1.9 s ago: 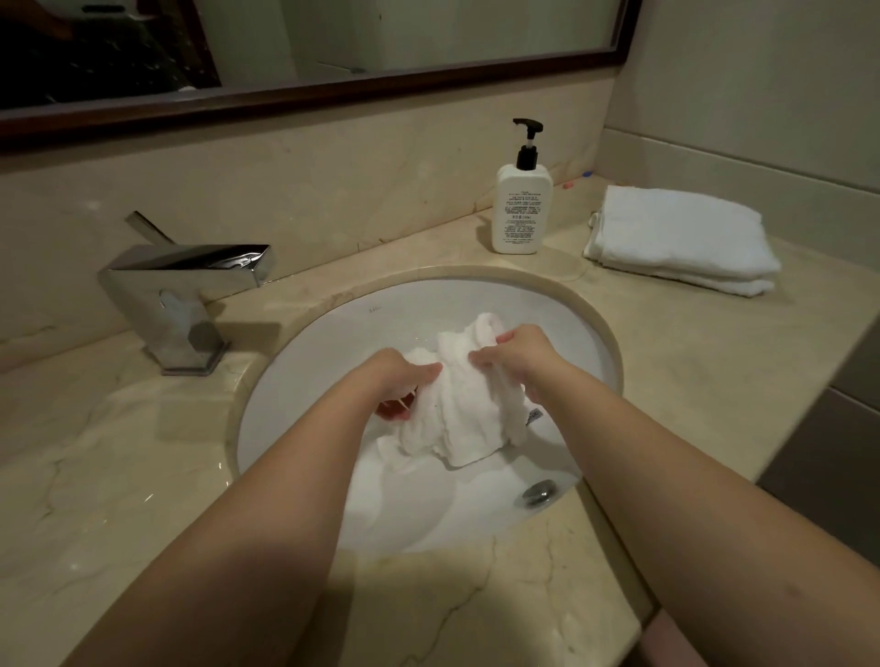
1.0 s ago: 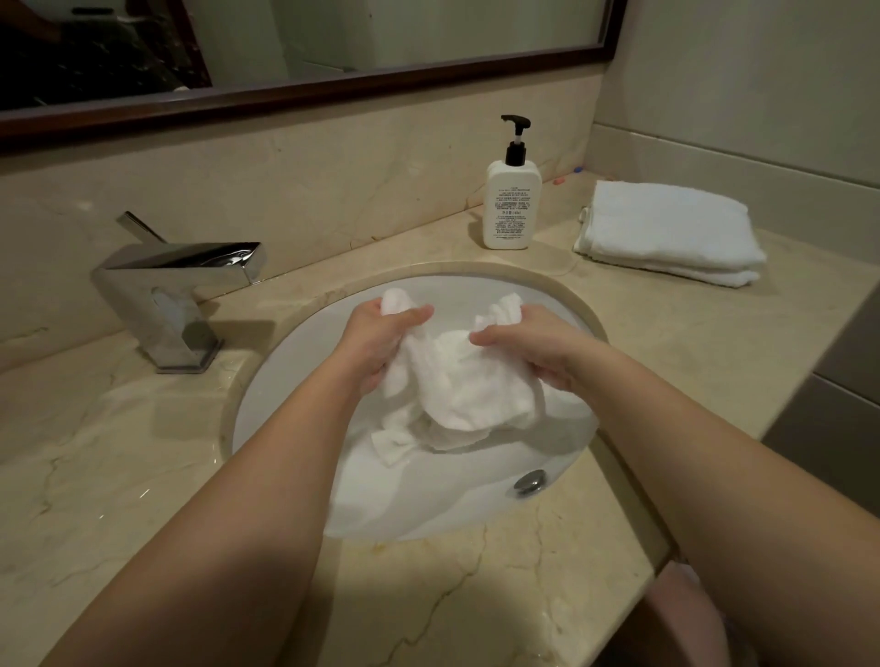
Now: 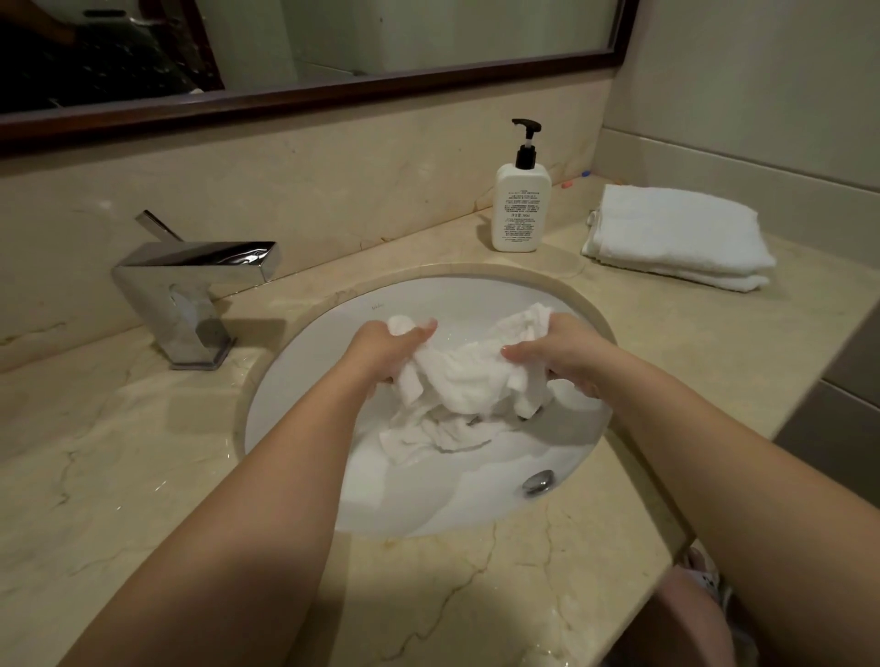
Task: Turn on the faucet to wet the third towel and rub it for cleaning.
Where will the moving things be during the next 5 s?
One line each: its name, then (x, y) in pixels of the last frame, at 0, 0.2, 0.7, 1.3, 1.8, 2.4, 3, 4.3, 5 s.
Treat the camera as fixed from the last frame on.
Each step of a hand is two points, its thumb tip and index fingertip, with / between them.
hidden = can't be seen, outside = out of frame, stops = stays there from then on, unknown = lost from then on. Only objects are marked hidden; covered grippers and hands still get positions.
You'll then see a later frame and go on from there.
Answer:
wet white towel: (463, 380) (467, 358) (458, 344) (457, 384) (447, 411) (451, 412) (456, 410) (455, 411) (472, 387)
left hand: (431, 324)/(416, 346) (411, 296)/(398, 297) (428, 258)/(432, 281) (420, 273)/(447, 304) (417, 280)/(447, 313) (421, 282)/(451, 312) (422, 285)/(453, 308) (420, 296)/(460, 304) (433, 296)/(466, 312)
right hand: (494, 350)/(514, 346) (518, 304)/(535, 318) (482, 273)/(482, 267) (456, 256)/(447, 309) (416, 278)/(426, 334) (432, 272)/(436, 326) (437, 269)/(441, 323) (428, 279)/(435, 332) (462, 265)/(461, 316)

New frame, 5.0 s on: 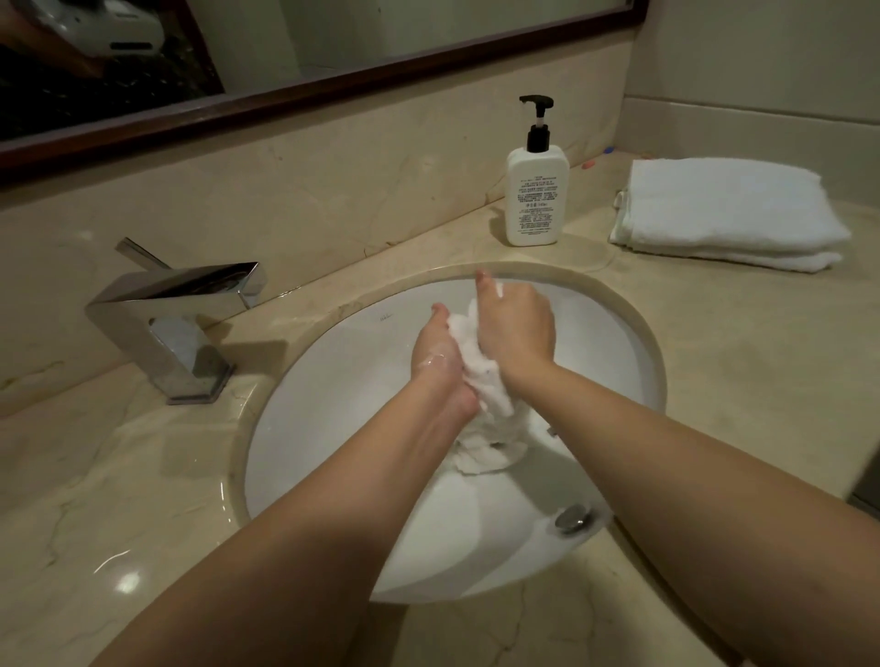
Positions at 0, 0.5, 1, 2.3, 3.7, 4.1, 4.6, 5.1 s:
wet white towel: (491, 406) (469, 442) (473, 438) (468, 438) (478, 427) (469, 443) (462, 394) (395, 429)
left hand: (442, 305)/(479, 320) (428, 311)/(463, 321) (432, 303)/(458, 325) (424, 302)/(462, 316) (432, 306)/(476, 320) (423, 310)/(460, 325) (398, 273)/(411, 320) (368, 351)/(365, 367)
right hand: (470, 269)/(473, 326) (432, 291)/(444, 350) (438, 290)/(447, 349) (434, 287)/(447, 349) (453, 279)/(456, 339) (435, 293)/(440, 354) (486, 261)/(461, 306) (372, 341)/(369, 361)

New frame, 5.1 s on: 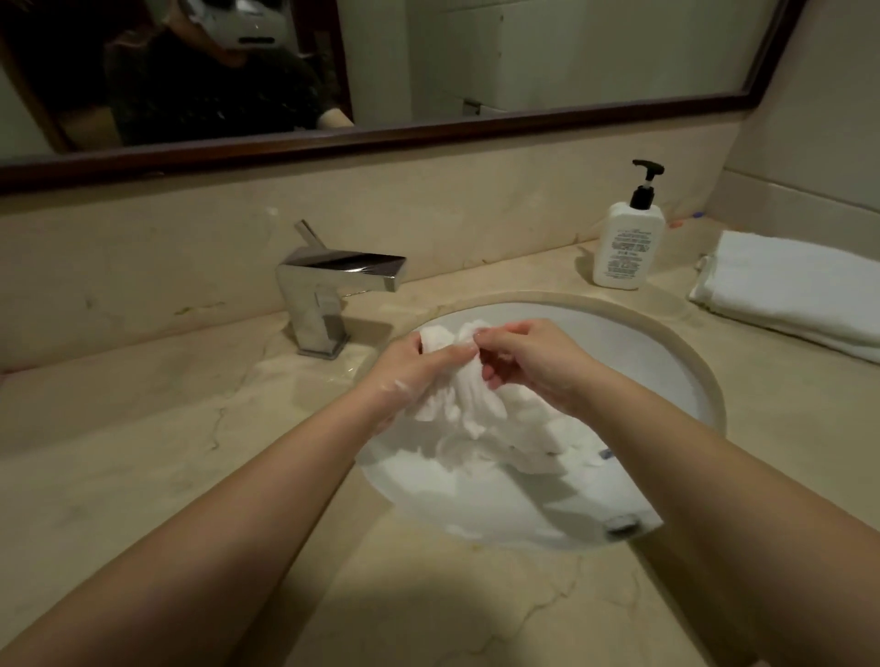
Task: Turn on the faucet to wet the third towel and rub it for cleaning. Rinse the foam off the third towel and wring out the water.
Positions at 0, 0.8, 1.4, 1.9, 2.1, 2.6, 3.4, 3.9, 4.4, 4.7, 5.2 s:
wet white towel: (481, 413) (453, 393) (449, 388) (447, 386) (443, 390) (450, 397) (456, 412) (462, 411) (459, 407) (460, 422) (457, 415)
left hand: (474, 345)/(463, 357) (410, 338)/(402, 326) (428, 353)/(427, 342) (428, 351)/(425, 338) (425, 350)/(420, 334) (427, 356)/(421, 329) (435, 328)/(429, 343) (449, 335)/(441, 354) (425, 311)/(426, 321) (453, 345)/(446, 350) (421, 319)/(422, 332)
right hand: (479, 337)/(472, 353) (365, 216)/(384, 242) (314, 247)/(357, 262) (312, 231)/(356, 244) (322, 234)/(366, 256) (407, 302)/(402, 335) (446, 318)/(456, 338) (466, 307)/(455, 334) (471, 337)/(465, 333) (457, 332)/(446, 331) (458, 345)/(459, 361)

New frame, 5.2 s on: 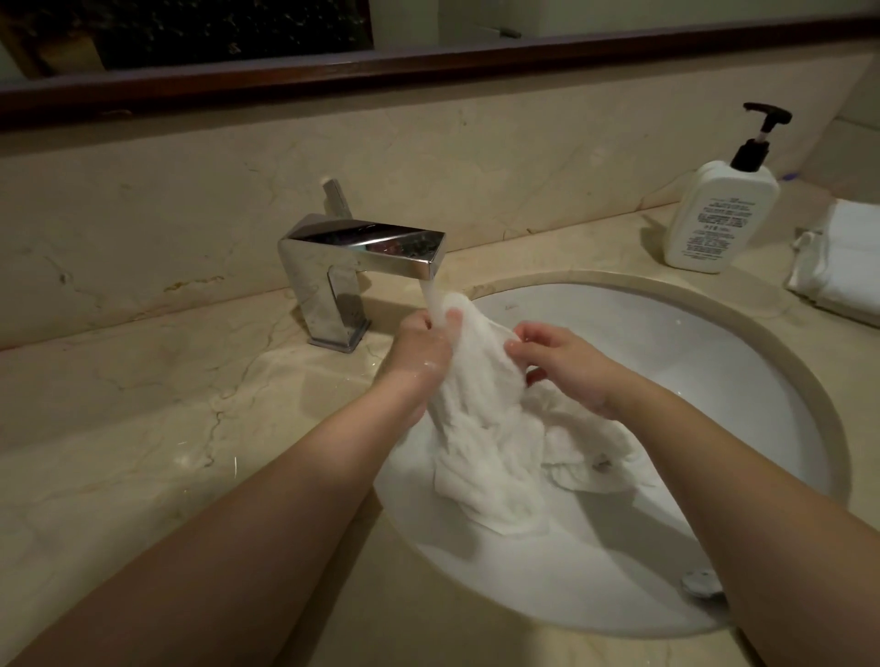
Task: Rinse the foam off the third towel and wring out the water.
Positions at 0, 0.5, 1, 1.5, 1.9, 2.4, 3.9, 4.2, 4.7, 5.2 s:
wet white towel: (498, 424) (516, 445) (547, 450) (575, 411) (550, 464) (554, 462) (548, 411) (549, 406) (538, 404) (491, 417)
left hand: (459, 306)/(458, 320) (505, 361)/(495, 345) (551, 411)/(519, 399) (537, 318)/(541, 339) (558, 410)/(537, 392) (556, 405)/(544, 409) (525, 318)/(517, 343) (515, 317)/(521, 359) (521, 306)/(522, 354) (515, 322)/(498, 361)
right hand: (503, 340)/(503, 360) (547, 363)/(541, 366) (580, 402)/(594, 411) (617, 318)/(621, 353) (578, 406)/(587, 393) (594, 380)/(603, 387) (549, 311)/(541, 344) (549, 314)/(555, 361) (549, 327)/(543, 343) (542, 357)/(526, 371)

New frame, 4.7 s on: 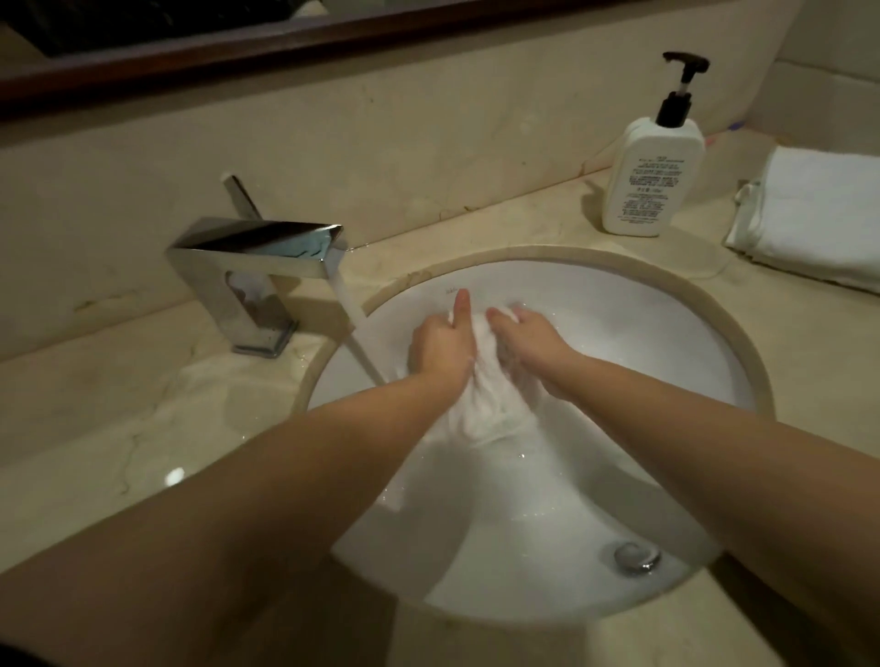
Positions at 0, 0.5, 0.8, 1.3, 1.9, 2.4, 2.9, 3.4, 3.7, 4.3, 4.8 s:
wet white towel: (485, 388) (432, 408) (434, 414) (443, 414) (470, 407) (471, 428) (467, 408) (468, 395) (464, 396) (458, 417) (452, 411)
left hand: (458, 289)/(467, 338) (446, 308)/(434, 350) (432, 325)/(417, 331) (439, 309)/(422, 343) (442, 324)/(460, 328) (436, 317)/(454, 356) (434, 315)/(439, 341) (467, 293)/(454, 345) (459, 296)/(449, 342) (463, 313)/(441, 373) (430, 305)/(426, 323)
right hand: (489, 308)/(487, 325) (479, 341)/(464, 357) (476, 359)/(490, 376) (441, 352)/(452, 325) (469, 349)/(465, 330) (453, 325)/(462, 345) (467, 321)/(460, 344) (489, 318)/(479, 311) (489, 331)/(474, 329) (455, 341)/(498, 355) (462, 350)/(468, 328)

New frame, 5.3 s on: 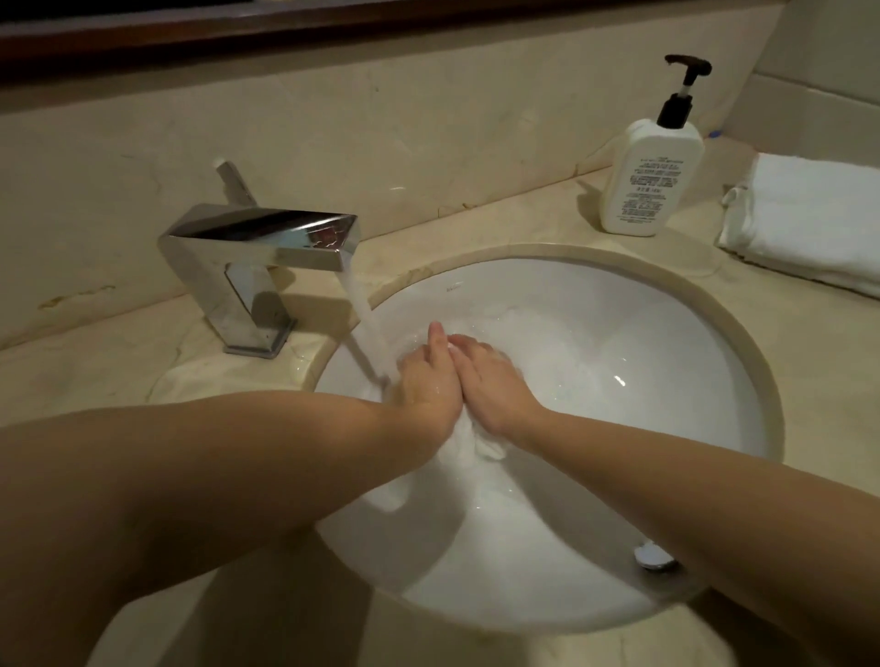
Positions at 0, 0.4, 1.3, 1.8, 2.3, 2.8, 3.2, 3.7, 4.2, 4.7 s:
wet white towel: (473, 433) (484, 423) (450, 412) (429, 400) (443, 387) (446, 379) (436, 398) (441, 397) (429, 393) (438, 404)
left hand: (431, 319)/(442, 348) (423, 317)/(439, 348) (437, 353)/(449, 353) (410, 295)/(406, 307) (409, 290)/(412, 316) (403, 281)/(398, 318) (436, 286)/(435, 315) (414, 296)/(397, 299) (416, 296)/(412, 311) (448, 321)/(438, 353)
right hand: (450, 342)/(444, 336) (452, 323)/(461, 354) (444, 341)/(456, 345) (420, 300)/(446, 350) (449, 291)/(453, 307) (478, 287)/(486, 313) (431, 305)/(415, 324) (455, 317)/(467, 345) (465, 311)/(474, 343) (452, 313)/(440, 330)

